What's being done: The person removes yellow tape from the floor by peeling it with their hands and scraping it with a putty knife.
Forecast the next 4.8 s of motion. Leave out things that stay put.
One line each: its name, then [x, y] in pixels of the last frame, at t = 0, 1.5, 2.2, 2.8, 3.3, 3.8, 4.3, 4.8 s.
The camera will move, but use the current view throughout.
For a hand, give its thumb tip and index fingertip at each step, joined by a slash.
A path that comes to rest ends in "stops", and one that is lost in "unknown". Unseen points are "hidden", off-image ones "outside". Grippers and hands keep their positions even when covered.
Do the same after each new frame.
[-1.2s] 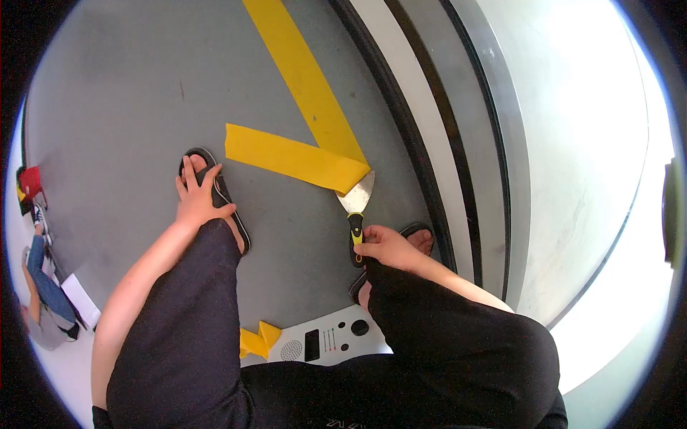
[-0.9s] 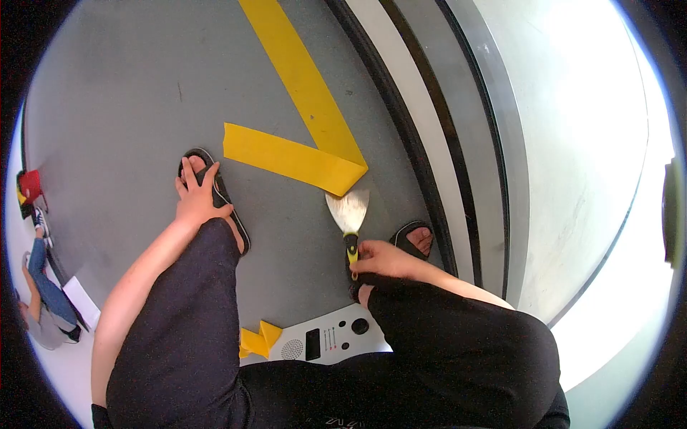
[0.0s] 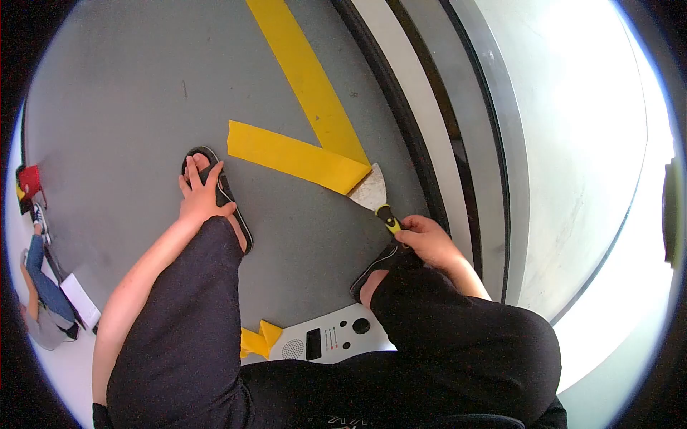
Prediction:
putty knife with black and yellow handle: [382, 209] [387, 212] [353, 231] [350, 228] [346, 245] [343, 220] [349, 225] [349, 245]
right hand: [395, 237]/[397, 230] [405, 233]/[411, 228] [354, 260]/[359, 256] [352, 259]/[357, 258] [353, 269]/[357, 266] [350, 253]/[353, 252] [347, 259]/[351, 256] [352, 270]/[358, 267]

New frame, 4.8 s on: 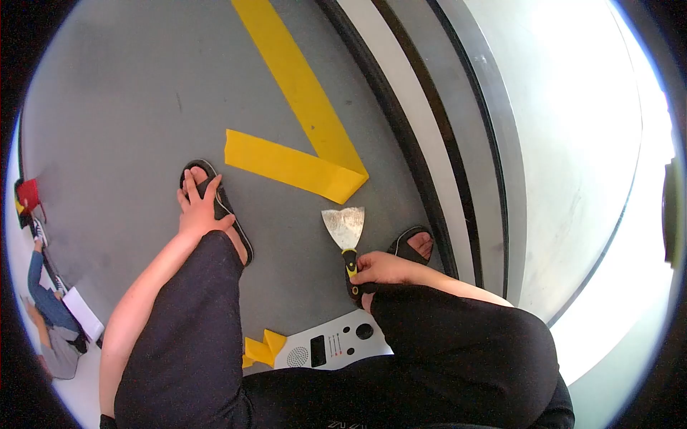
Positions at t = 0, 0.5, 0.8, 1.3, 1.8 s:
putty knife with black and yellow handle: [349, 251] [351, 221] [349, 239] [348, 221] [346, 258]
right hand: [353, 276]/[358, 273] [354, 257]/[356, 258] [354, 264]/[354, 264] [352, 255]/[354, 255] [351, 279]/[358, 279]

